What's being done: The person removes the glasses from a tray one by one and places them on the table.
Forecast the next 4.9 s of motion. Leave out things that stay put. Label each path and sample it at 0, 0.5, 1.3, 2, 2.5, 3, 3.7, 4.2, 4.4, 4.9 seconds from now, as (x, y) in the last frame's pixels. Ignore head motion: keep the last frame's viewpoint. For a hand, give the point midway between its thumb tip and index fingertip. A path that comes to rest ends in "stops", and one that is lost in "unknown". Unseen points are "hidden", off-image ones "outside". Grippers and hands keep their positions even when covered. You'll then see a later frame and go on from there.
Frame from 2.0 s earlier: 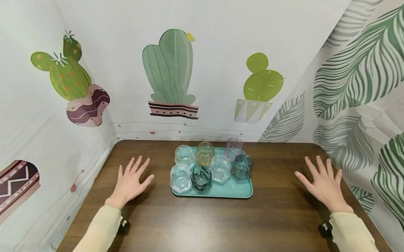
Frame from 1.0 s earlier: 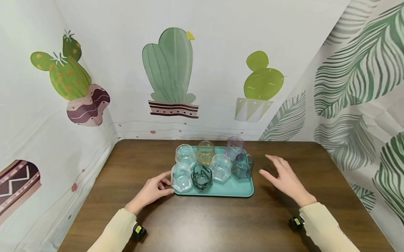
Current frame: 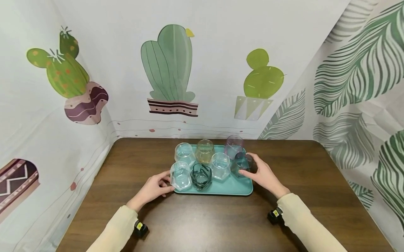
smoky gray glass: (242, 165) (246, 162) (266, 154) (273, 146) (270, 142) stops
right hand: (244, 163) (249, 161) (269, 151) (277, 144) (271, 139) (272, 139) (278, 142) (269, 149) (261, 153) (241, 161)

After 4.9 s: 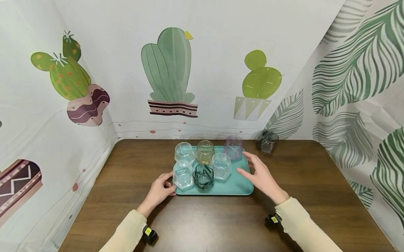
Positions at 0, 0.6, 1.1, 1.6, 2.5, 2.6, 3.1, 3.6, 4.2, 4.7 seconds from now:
clear faceted glass: (221, 167) (221, 167) (222, 167) (224, 169) (247, 167) (251, 166) (270, 164) (286, 160) (293, 151) (292, 145)
right hand: (241, 161) (225, 164) (223, 163) (226, 166) (250, 165) (255, 165) (276, 162) (292, 158) (300, 148) (299, 141)

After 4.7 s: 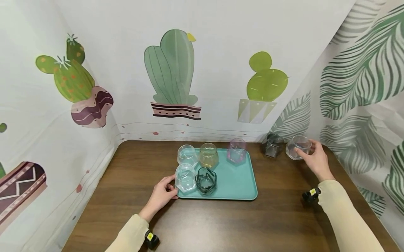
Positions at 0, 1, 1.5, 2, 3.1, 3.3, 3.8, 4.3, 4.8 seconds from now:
right hand: (306, 144) (304, 143) (309, 148) (306, 155) (273, 160) (268, 159) (257, 155) (246, 150) (242, 147)

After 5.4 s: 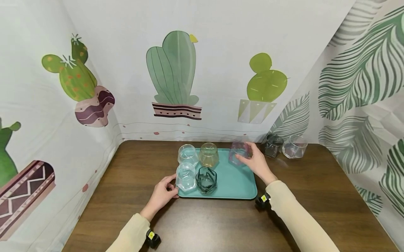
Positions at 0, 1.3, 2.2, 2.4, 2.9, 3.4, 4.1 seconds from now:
pink glass: (241, 153) (275, 164) (308, 167) (314, 166) (321, 161) (320, 155) (316, 149)
right hand: (242, 149) (280, 162) (315, 165) (322, 164) (330, 159) (329, 151) (325, 146)

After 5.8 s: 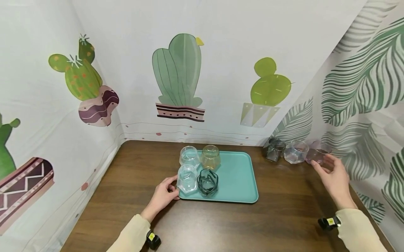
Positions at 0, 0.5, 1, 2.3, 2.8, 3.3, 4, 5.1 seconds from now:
dark green glass: (208, 182) (208, 182) (208, 182) (208, 182) (208, 182) (208, 181) (214, 182) (250, 176)
right hand: (322, 158) (308, 166) (286, 172) (234, 175) (214, 180) (208, 180) (214, 182) (252, 176)

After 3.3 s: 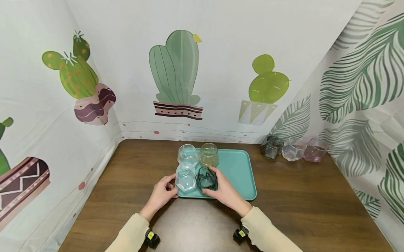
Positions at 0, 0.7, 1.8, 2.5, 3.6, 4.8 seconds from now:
dark green glass: (206, 179) (212, 180) (248, 174) (276, 169) (315, 169) (327, 168)
right hand: (207, 178) (212, 180) (251, 174) (280, 166) (321, 167) (334, 167)

